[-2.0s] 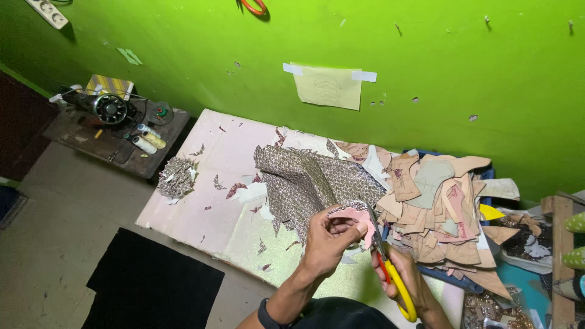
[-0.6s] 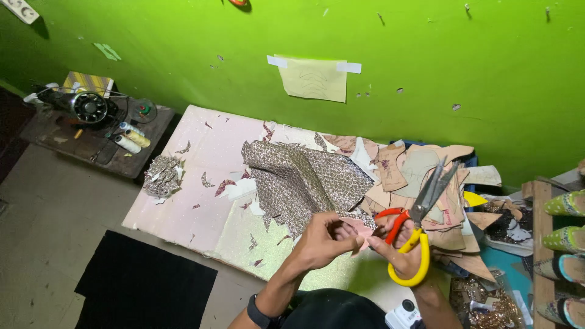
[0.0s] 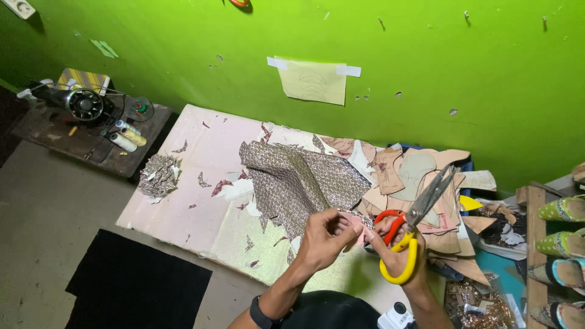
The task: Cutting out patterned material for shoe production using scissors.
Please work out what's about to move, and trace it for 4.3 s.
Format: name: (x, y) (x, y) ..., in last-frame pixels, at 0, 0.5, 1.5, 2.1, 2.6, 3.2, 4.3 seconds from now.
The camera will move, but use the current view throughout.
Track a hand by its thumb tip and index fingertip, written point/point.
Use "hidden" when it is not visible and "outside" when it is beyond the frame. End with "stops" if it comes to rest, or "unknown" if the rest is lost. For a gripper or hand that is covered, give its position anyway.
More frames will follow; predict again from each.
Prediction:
scissors with red and yellow handles: (409, 226) (376, 252) (375, 254) (375, 256) (376, 258) (375, 260) (393, 238)
small pink paper template: (355, 225) (340, 215) (345, 222) (343, 227) (341, 227) (342, 229) (353, 236)
small patterned fabric cutout: (362, 219) (346, 210) (350, 214) (351, 227) (352, 223) (350, 222) (363, 231)
left hand: (358, 227)/(353, 226) (344, 210)/(342, 206) (347, 217)/(345, 213) (343, 220)/(341, 215) (343, 224)/(336, 214) (345, 230)/(332, 215) (356, 237)/(348, 230)
right hand: (372, 236)/(387, 228) (383, 274)/(371, 265) (382, 279)/(368, 267) (372, 280)/(374, 268) (387, 286)/(381, 271) (375, 297)/(380, 270) (368, 260)/(379, 248)

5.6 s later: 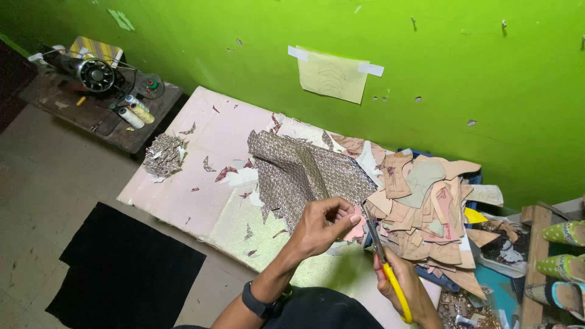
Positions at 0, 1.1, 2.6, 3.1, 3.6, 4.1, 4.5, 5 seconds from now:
scissors with red and yellow handles: (383, 259) (381, 260) (380, 256) (380, 253) (379, 252) (380, 252) (378, 243) (348, 255)
small pink paper template: (356, 228) (355, 231) (362, 228) (366, 226) (367, 225) (365, 225) (341, 218) (295, 232)
small patterned fabric cutout: (361, 222) hidden hidden hidden hidden hidden (344, 210) (288, 221)
left hand: (356, 216)/(353, 217) (358, 223)/(355, 222) (362, 223)/(362, 219) (362, 221)/(364, 210) (361, 221)/(366, 209) (358, 223)/(364, 210) (339, 215)/(340, 201) (292, 225)/(293, 216)
right hand: (374, 276)/(376, 265) (375, 292)/(379, 270) (377, 282)/(372, 260) (376, 276)/(367, 255) (379, 275)/(364, 254) (380, 275)/(368, 257) (367, 256)/(377, 258) (346, 266)/(359, 257)

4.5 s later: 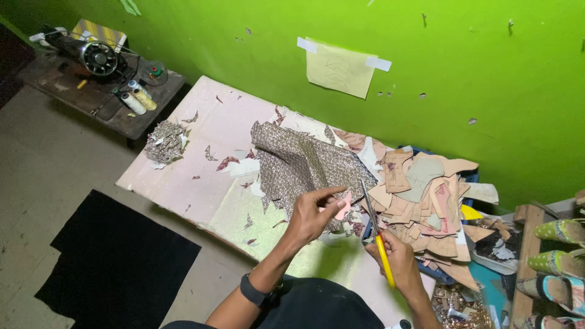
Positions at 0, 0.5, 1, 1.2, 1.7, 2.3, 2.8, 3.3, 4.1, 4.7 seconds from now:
scissors with red and yellow handles: (378, 235) (345, 248) (338, 235) (353, 242) stops
small pink paper template: (344, 207) (296, 220) (261, 236) (244, 244) (152, 299) (127, 245) (118, 182) (109, 139) (122, 123) hidden
small patterned fabric cutout: (347, 200) (289, 210) (248, 231) (233, 242) (145, 297) (91, 248) (110, 177) (101, 135) (119, 123) (141, 115)
left hand: (342, 204)/(344, 191) (294, 213)/(295, 205) (255, 227)/(252, 227) (239, 235)/(235, 237) (132, 298)/(135, 297) (77, 251)/(81, 248) (96, 176)/(102, 176) (89, 131)/(97, 129) (115, 123)/(120, 122) (144, 117)/(145, 116)
right hand: (366, 247)/(375, 250) (343, 258)/(355, 250) (339, 249)/(348, 242) (303, 242)/(312, 238) (157, 296)/(162, 290) (126, 246)/(127, 239) (111, 185)/(117, 184) (105, 140)/(110, 140) (120, 121)/(124, 124) (131, 111)/(145, 113)

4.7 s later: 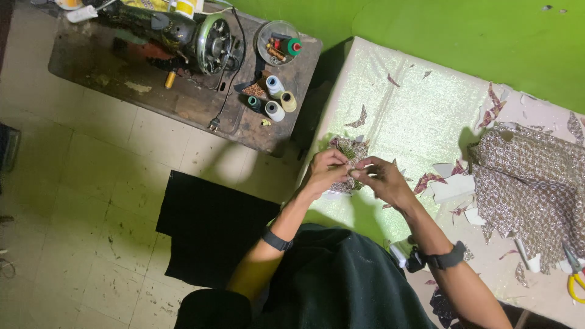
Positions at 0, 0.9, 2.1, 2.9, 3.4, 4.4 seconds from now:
small pink paper template: hidden hidden (437, 222) outside outside outside
small patterned fabric cutout: (352, 170) (338, 163) hidden hidden hidden hidden
left hand: (349, 166)/(347, 163) (341, 163)/(340, 161) (360, 185)/(363, 175) (540, 322)/(542, 314) outside/(571, 321) (525, 248)/(509, 233)
right hand: (354, 175)/(359, 168) (347, 171)/(345, 175) (435, 225)/(428, 216) outside outside outside

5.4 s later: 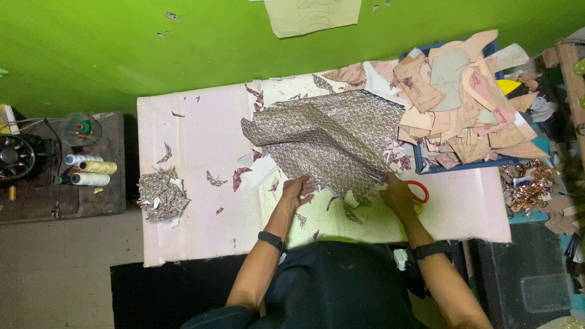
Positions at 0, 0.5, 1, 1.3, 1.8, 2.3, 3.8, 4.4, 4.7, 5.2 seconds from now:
small pink paper template: (383, 186) (383, 189) (383, 193) (383, 194) hidden hidden (347, 181) (343, 184) (340, 184) (330, 180)
large brown patterned fabric sheet: (329, 141) (327, 142) (327, 142) (329, 143) (326, 129) (334, 131) (340, 139) stops
left hand: (308, 177)/(307, 181) (317, 180)/(317, 185) (298, 174)/(296, 180) (305, 174)/(302, 175) (311, 153)/(309, 137) (306, 159)/(321, 153) (323, 170)/(333, 173) (324, 173)/(335, 176) (339, 186)/(327, 197) (331, 184)/(321, 186)
right hand: (381, 190)/(385, 178) (388, 189)/(391, 184) (390, 205)/(388, 195) (380, 201)/(385, 189) (355, 187)/(358, 179) (375, 143)/(382, 128) (354, 183)/(358, 175) (353, 183)/(357, 179) (351, 184)/(356, 181) (341, 198)/(341, 181)

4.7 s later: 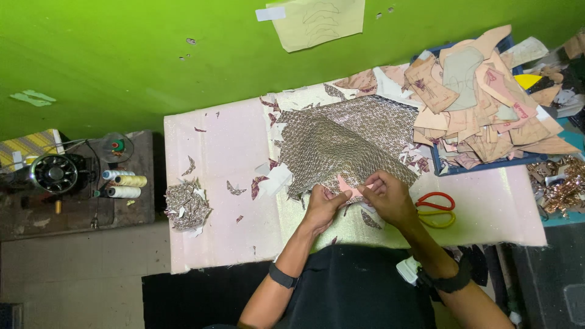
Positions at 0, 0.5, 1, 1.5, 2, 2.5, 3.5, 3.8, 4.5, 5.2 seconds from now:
scissors with red and yellow handles: (425, 210) (425, 210) (425, 210) (425, 210) (425, 210) (423, 207) (426, 239) (389, 247) (368, 235) (392, 238)
small pink paper template: (351, 189) (341, 185) (339, 183) (339, 184) (342, 186) (339, 188) (341, 180) (340, 171) (335, 180) (350, 178)
left hand: (350, 191)/(339, 202) (342, 190)/(332, 192) (340, 184)/(326, 187) (340, 184)/(326, 186) (338, 184)/(330, 184) (335, 184)/(324, 184) (337, 177)/(327, 173) (336, 169)/(322, 168) (331, 178)/(320, 186) (347, 180)/(343, 175)
right hand: (361, 188)/(366, 186) (351, 202)/(350, 186) (354, 202)/(348, 192) (352, 203)/(346, 192) (409, 186)/(408, 169) (419, 216)/(429, 200) (429, 237)/(423, 247) (398, 237)/(378, 254) (374, 215)/(348, 236) (386, 236)/(362, 223)

